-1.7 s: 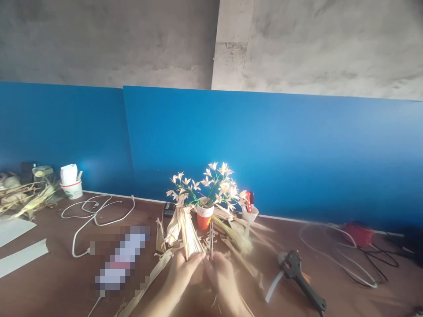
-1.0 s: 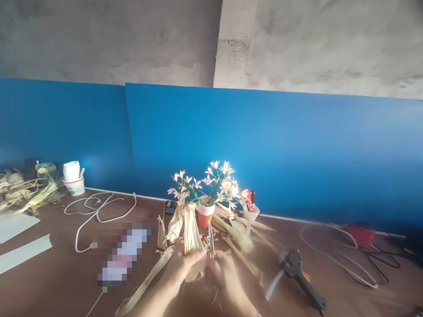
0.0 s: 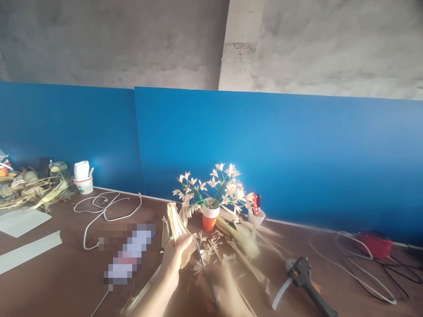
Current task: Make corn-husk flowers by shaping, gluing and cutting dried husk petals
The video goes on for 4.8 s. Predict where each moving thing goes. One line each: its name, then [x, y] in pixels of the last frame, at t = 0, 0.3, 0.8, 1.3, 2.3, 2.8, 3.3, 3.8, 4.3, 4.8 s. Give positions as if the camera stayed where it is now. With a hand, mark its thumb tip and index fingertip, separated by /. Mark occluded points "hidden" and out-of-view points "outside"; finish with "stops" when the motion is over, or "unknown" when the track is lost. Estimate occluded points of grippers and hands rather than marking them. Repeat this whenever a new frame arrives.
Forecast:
large dried corn husk: [178, 227] [179, 227] [181, 226] [182, 227] [184, 229] [185, 230] stops
left hand: [195, 234]/[192, 236] [195, 234]/[193, 238] [194, 234]/[193, 239] [194, 235]/[194, 240] [194, 235]/[193, 241] [194, 239]/[196, 245] [193, 238]/[191, 240] [194, 236]/[191, 240] [195, 238]/[192, 241] [197, 240]/[193, 246]
right hand: [193, 279]/[207, 295] [200, 286]/[208, 294] [209, 287]/[212, 296] [211, 288]/[217, 296] [214, 287]/[219, 296] [213, 289]/[216, 297] [212, 289]/[217, 297] [206, 296]/[207, 299] stops

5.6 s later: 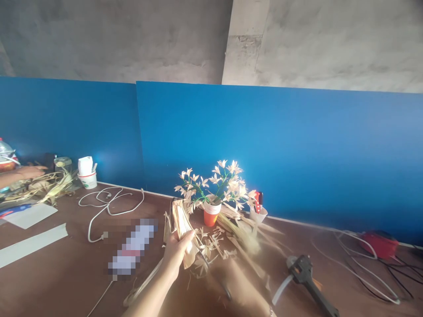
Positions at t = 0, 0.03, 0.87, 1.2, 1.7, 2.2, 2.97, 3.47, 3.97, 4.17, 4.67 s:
large dried corn husk: [182, 225] [182, 224] [177, 232] [176, 234] [177, 236] [178, 235] [185, 227] [186, 227] [186, 227] [186, 227] [183, 225]
left hand: [196, 230]/[193, 235] [196, 229]/[192, 236] [193, 230]/[190, 235] [193, 230]/[192, 236] [192, 230]/[191, 244] [193, 230]/[193, 246] [197, 232]/[188, 244] [198, 234]/[196, 240] unknown

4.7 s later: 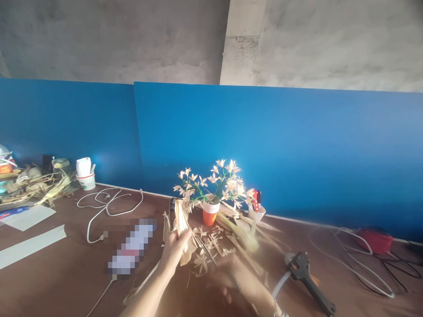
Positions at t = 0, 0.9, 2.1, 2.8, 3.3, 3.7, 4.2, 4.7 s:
metal scissors: [211, 259] [205, 263] [219, 254] hidden hidden [222, 244] stops
large dried corn husk: [182, 225] [179, 229] [176, 224] [178, 222] [175, 243] stops
small husk petal piece: hidden hidden hidden hidden hidden [205, 243] [210, 252] [206, 250]
left hand: [194, 229]/[188, 242] [193, 232]/[189, 250] [189, 226]/[186, 229] [182, 244]/[189, 249] [185, 244]/[190, 250] [209, 246]/[205, 239] [217, 256]/[211, 254] [214, 253]/[210, 259]
right hand: [208, 279]/[211, 287] [199, 277]/[206, 290] [208, 266]/[212, 260] [234, 260]/[233, 251] [237, 258]/[233, 253] [213, 251]/[214, 241] [209, 251]/[214, 247] [209, 256]/[214, 250]

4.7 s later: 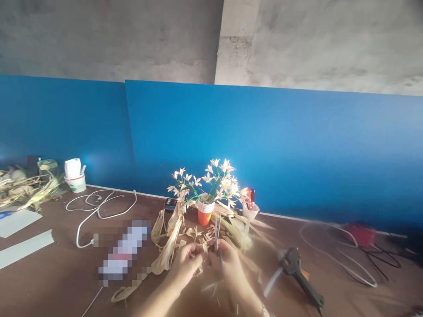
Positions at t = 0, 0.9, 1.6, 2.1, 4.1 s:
metal scissors: [218, 244] [210, 244] [202, 249] [201, 253] [210, 244]
left hand: [208, 253]/[204, 259] [206, 250]/[203, 256] [198, 241]/[195, 250] unknown
right hand: [204, 256]/[208, 250] [197, 256]/[204, 268] [192, 267]/[194, 270] [192, 266]/[195, 272] [200, 257]/[203, 258]

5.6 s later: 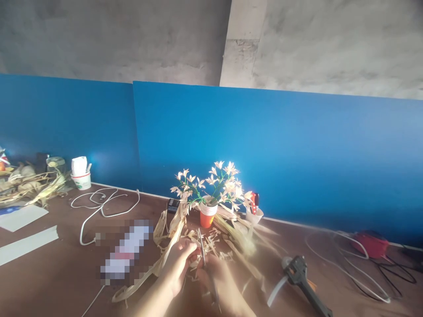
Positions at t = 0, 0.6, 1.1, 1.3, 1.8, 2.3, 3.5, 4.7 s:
metal scissors: [204, 254] [203, 255] [202, 256] [202, 256] [202, 257] [203, 257] [202, 261] [217, 245]
small husk petal piece: [199, 247] [198, 248] [197, 248] [197, 249] [197, 249] [197, 249] [195, 254] [208, 256]
left hand: [199, 244]/[194, 247] [199, 244]/[193, 247] [198, 244]/[192, 248] [198, 247]/[192, 250] [197, 247]/[194, 251] [197, 248]/[193, 250] [194, 255]/[191, 258] [215, 259]/[208, 261]
right hand: [194, 272]/[199, 275] [194, 268]/[194, 275] [194, 273]/[198, 279] [192, 276]/[199, 281] [194, 275]/[195, 279] [195, 274]/[196, 280] [205, 283]/[209, 290] [203, 255]/[213, 263]

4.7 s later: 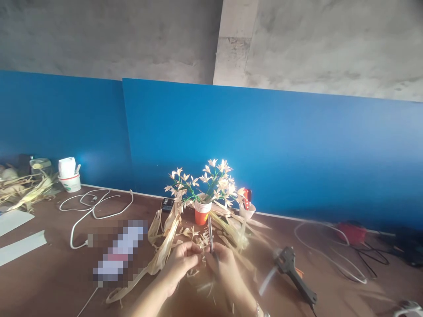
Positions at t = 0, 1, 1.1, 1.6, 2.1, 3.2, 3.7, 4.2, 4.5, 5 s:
metal scissors: [211, 240] [208, 244] [203, 247] [199, 252] [199, 252] [197, 253] [207, 244] [206, 241] [215, 237] [204, 243]
small husk petal piece: [202, 252] [197, 245] [197, 244] [196, 245] [195, 246] [193, 247] [199, 255] [202, 251] [205, 249] [195, 240]
left hand: [209, 254]/[202, 256] [199, 243]/[197, 249] [198, 242]/[195, 247] [198, 244]/[195, 249] [198, 245]/[193, 251] [194, 247]/[189, 252] [200, 262]/[196, 260] unknown
right hand: [198, 250]/[208, 258] [194, 262]/[201, 263] [190, 266]/[198, 268] [189, 269]/[199, 275] [188, 268]/[191, 274] [196, 276]/[200, 280] [197, 259]/[201, 264] [197, 260]/[202, 264] [208, 243]/[206, 256] [195, 257]/[197, 262]

